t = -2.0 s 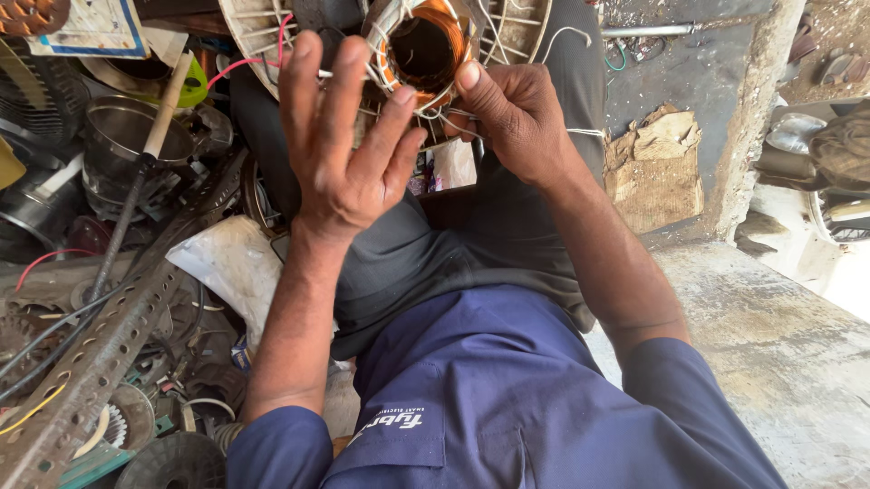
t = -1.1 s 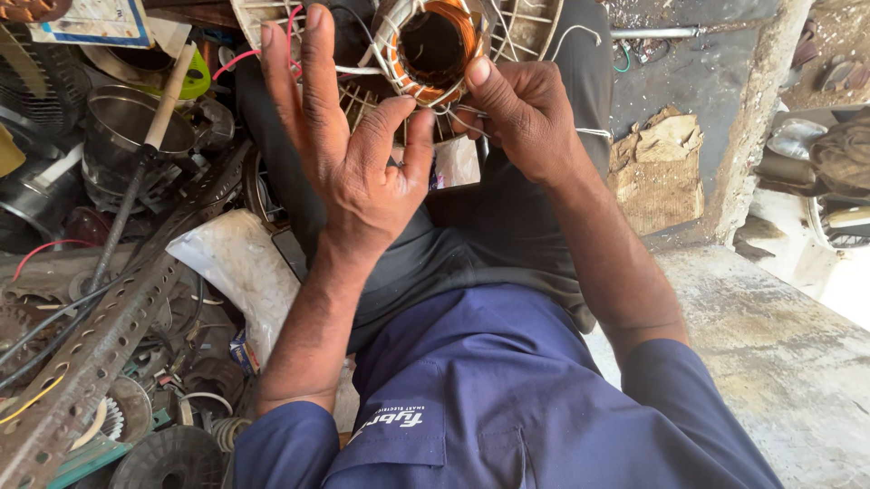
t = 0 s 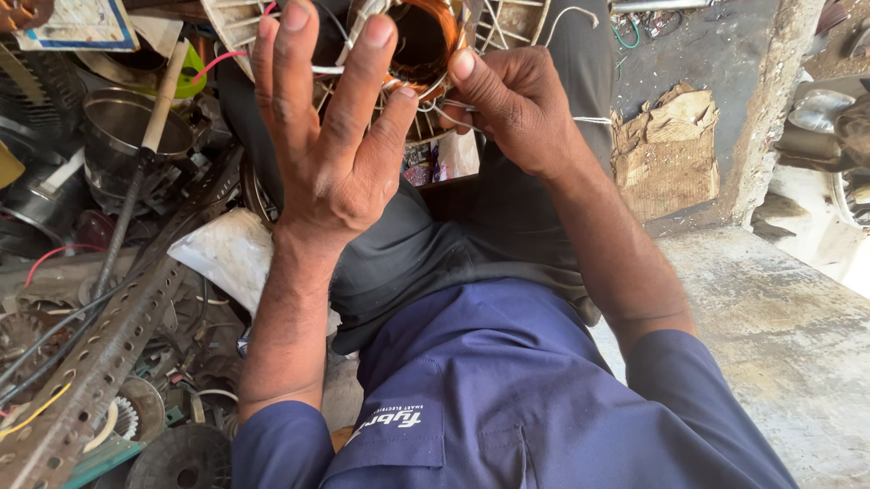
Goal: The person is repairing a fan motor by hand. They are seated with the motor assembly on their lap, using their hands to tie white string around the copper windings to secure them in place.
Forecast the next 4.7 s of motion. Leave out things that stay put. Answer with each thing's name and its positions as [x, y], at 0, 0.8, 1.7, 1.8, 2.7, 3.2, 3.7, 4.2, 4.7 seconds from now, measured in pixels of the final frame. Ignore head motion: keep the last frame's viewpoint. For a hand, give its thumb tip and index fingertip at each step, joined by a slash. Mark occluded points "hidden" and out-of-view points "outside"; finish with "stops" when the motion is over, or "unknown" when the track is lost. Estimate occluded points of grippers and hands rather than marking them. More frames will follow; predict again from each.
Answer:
copper-wound motor stator: [421, 35] [411, 39] [414, 39] [414, 39] [425, 54] [428, 62] [428, 57] [426, 60] [428, 43]
left hand: [387, 115]/[399, 87] [399, 101]/[397, 87] [386, 96]/[379, 87] [383, 93]/[379, 82] [402, 139]/[426, 109] [384, 138]/[399, 105] [399, 132]/[428, 106] [384, 131]/[403, 101] [405, 119]/[418, 97]
right hand: [462, 57]/[453, 109] [461, 58]/[458, 114] [462, 60]/[461, 117] [465, 61]/[464, 118] [471, 74]/[464, 118] [472, 76]/[463, 117] [476, 93]/[468, 124] [462, 132]/[463, 125] [459, 136]/[453, 119]

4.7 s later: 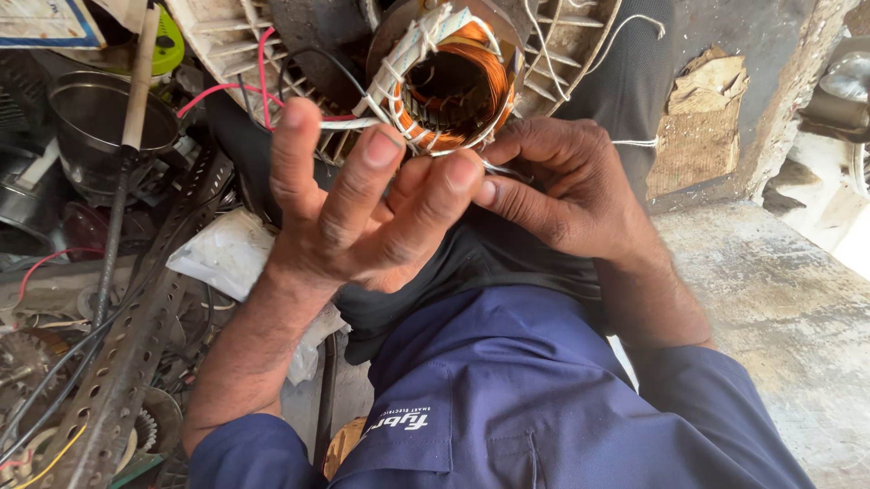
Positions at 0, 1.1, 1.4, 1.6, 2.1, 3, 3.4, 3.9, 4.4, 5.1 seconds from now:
white binding string: [483, 160] [452, 168] [452, 168] [451, 170] [464, 160] [454, 163] [461, 165] [453, 171] [456, 172] [475, 158]
left hand: [420, 170]/[435, 149] [404, 189]/[409, 184] [421, 187]/[426, 177] [414, 182]/[411, 171] [403, 188]/[413, 169] [391, 170]/[375, 155] [422, 179]/[412, 137] [441, 199]/[426, 161] [441, 174]/[441, 140] [429, 175]/[440, 137]
right hand: [483, 191]/[474, 166] [457, 181]/[471, 175] [456, 186]/[465, 177] [457, 182]/[470, 176] [459, 177]/[464, 171] [459, 179]/[472, 177] [460, 177]/[484, 173] [471, 177]/[474, 180] [479, 156]/[470, 170] [470, 173]/[486, 167]

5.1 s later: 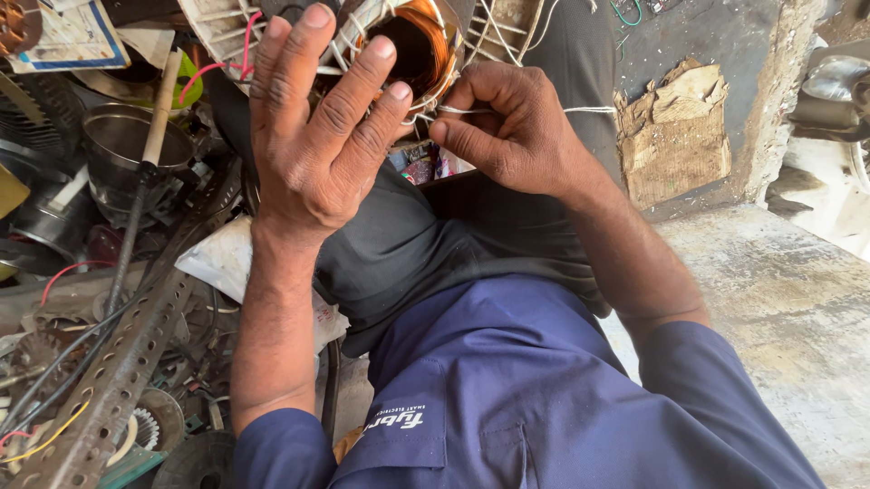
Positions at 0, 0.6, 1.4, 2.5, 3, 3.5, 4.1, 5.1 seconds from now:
copper-wound motor stator: [405, 48] [404, 44] [405, 64] [405, 64] [405, 64] [405, 64] [405, 64] [399, 71]
white binding string: [440, 111] [428, 136] [446, 132] [399, 286] [391, 245] [394, 221] [418, 161] [425, 152]
left hand: [399, 123]/[405, 87] [426, 112]/[405, 87] [491, 254]/[475, 189] [365, 243]/[410, 176] [312, 195]/[327, 158] [364, 211]/[357, 200] [388, 191]/[389, 163] [366, 110]/[383, 54]
right hand: [440, 129]/[454, 125] [425, 149]/[450, 144] [475, 148]/[445, 149] [404, 238]/[402, 209] [403, 229]/[413, 209] [431, 213]/[440, 207] [422, 190]/[430, 193] [425, 190]/[410, 179]

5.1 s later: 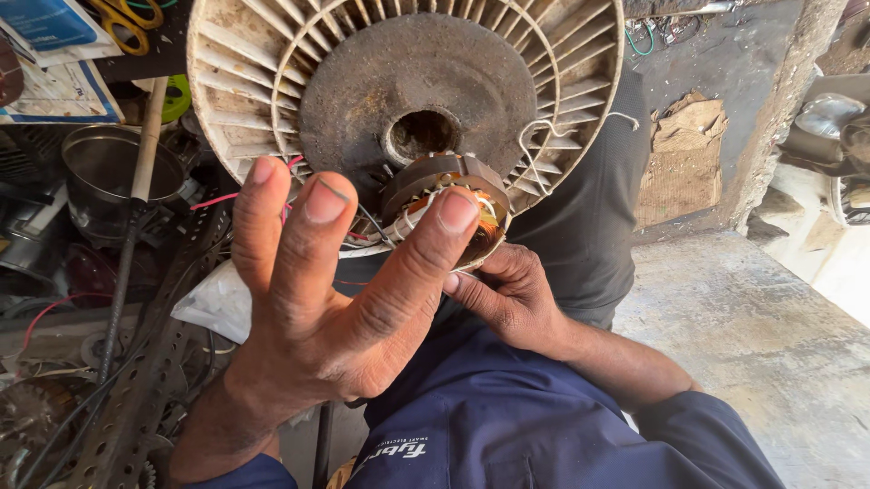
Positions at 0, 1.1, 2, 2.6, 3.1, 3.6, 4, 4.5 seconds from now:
copper-wound motor stator: [449, 212] [458, 221] [457, 229] [457, 268] [437, 190] [437, 172] [436, 171] [441, 179]
white binding string: [462, 270] [463, 276] [460, 282] [455, 288] [444, 216] [464, 223] [455, 236] [457, 238]
left hand: [412, 259]/[436, 207] [415, 263]/[417, 242] [432, 262]/[421, 259] [432, 270]/[427, 270] [420, 206]/[406, 200] [417, 226]/[402, 199] [412, 221]/[397, 202] [426, 223]/[406, 206]
right hand: [451, 283]/[435, 267] [450, 288]/[432, 267] [451, 290]/[439, 281] [443, 297]/[446, 296] [441, 234]/[449, 237] [459, 235]/[452, 227] [461, 238]/[457, 235] [462, 241]/[458, 243]

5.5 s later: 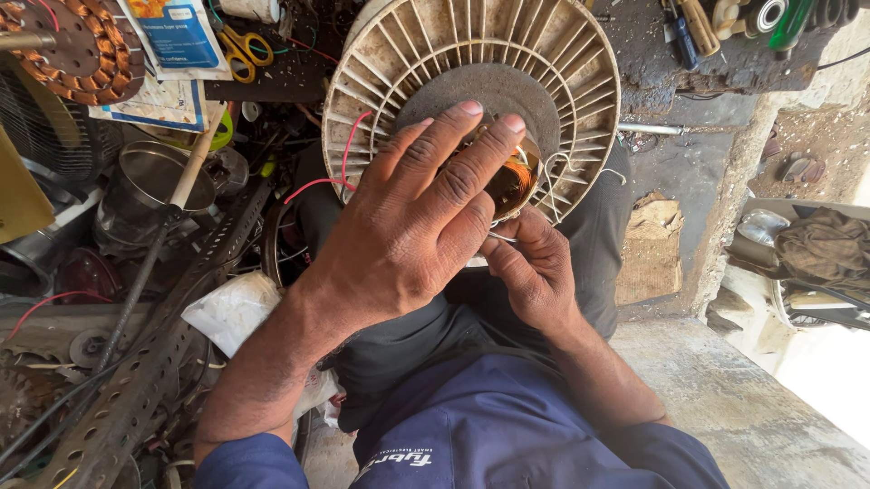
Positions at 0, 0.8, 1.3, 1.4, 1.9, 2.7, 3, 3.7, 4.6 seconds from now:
copper-wound motor stator: [495, 171] [494, 171] [487, 197] [487, 197] [487, 197] [487, 197] [487, 197] [501, 202] [480, 150]
white binding string: [499, 236] [490, 237] [473, 278] [475, 270] [471, 267] [472, 279] [460, 277] [491, 232] [493, 165]
left hand: [486, 216]/[466, 206] [474, 184]/[443, 203] [475, 278]/[462, 277] [480, 274]/[466, 267] [465, 290]/[457, 290] [466, 334]/[454, 336] [451, 363]/[447, 359] [502, 320]/[511, 330] [488, 234]/[482, 220]
right hand: [491, 245]/[483, 242] [491, 256]/[487, 252] [480, 287]/[465, 282] [473, 285]/[460, 278] [567, 270]/[596, 258] [660, 257]/[685, 233] [516, 204]/[518, 199] [493, 235]/[489, 222] [484, 196]/[500, 186]

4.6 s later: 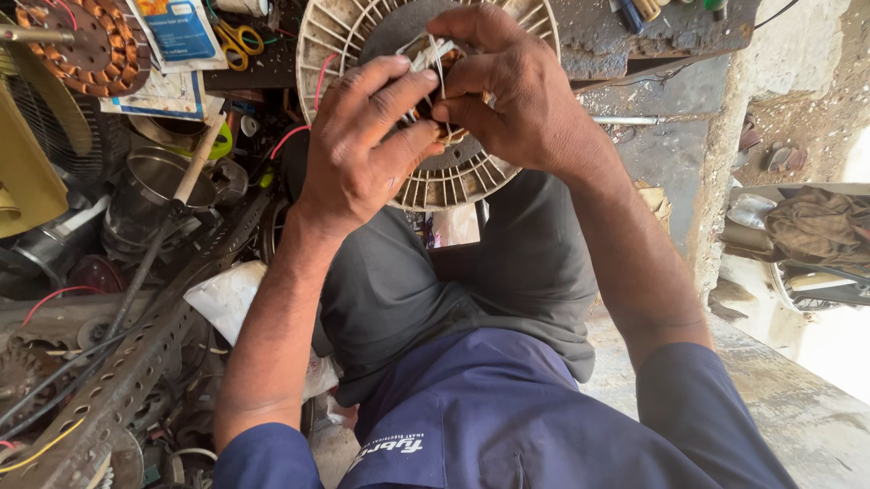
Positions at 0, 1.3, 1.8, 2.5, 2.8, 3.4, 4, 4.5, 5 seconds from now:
white binding string: [440, 82] [437, 118] [473, 115] [493, 130] [485, 106] [433, 96] [428, 103] [431, 98] [429, 140]
left hand: [446, 147]/[437, 132] [425, 130]/[425, 117] [433, 142]/[429, 120] [431, 137]/[428, 113] [418, 128]/[424, 112] [413, 121]/[412, 122] [418, 118]/[413, 117] [415, 116]/[408, 117] [420, 116]/[419, 94]
right hand: [438, 112]/[449, 99] [408, 168]/[424, 160] [454, 139]/[480, 134] [496, 138]/[515, 131] [487, 142]/[486, 125] [453, 132]/[445, 119] [458, 127]/[451, 125] [468, 127]/[453, 126] [444, 135]/[430, 116]

